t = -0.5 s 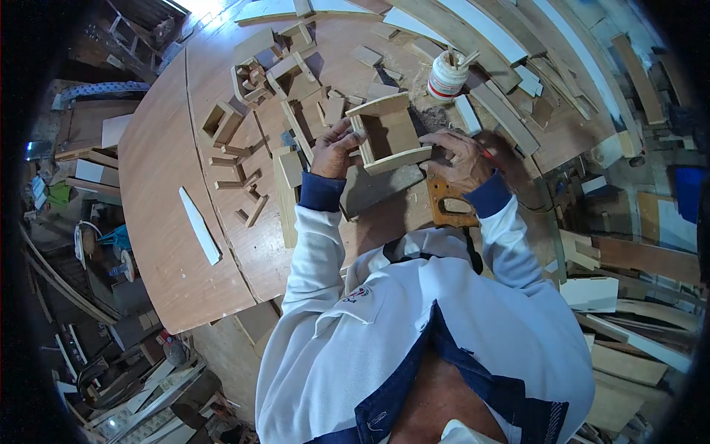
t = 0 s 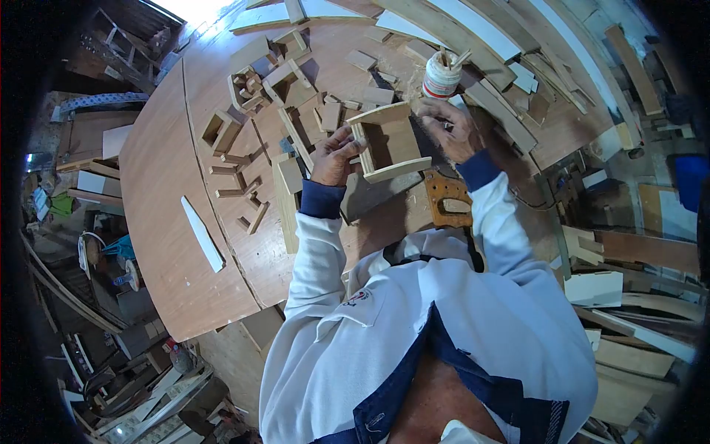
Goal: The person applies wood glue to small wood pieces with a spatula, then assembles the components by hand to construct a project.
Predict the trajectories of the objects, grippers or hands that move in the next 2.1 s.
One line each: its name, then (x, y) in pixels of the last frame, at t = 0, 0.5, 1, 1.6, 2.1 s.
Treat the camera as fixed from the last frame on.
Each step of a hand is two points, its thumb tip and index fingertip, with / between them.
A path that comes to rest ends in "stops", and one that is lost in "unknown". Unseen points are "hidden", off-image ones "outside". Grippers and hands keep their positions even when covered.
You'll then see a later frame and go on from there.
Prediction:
right hand: (428, 118)/(425, 104) (415, 125)/(415, 115) (416, 128)/(416, 120) stops

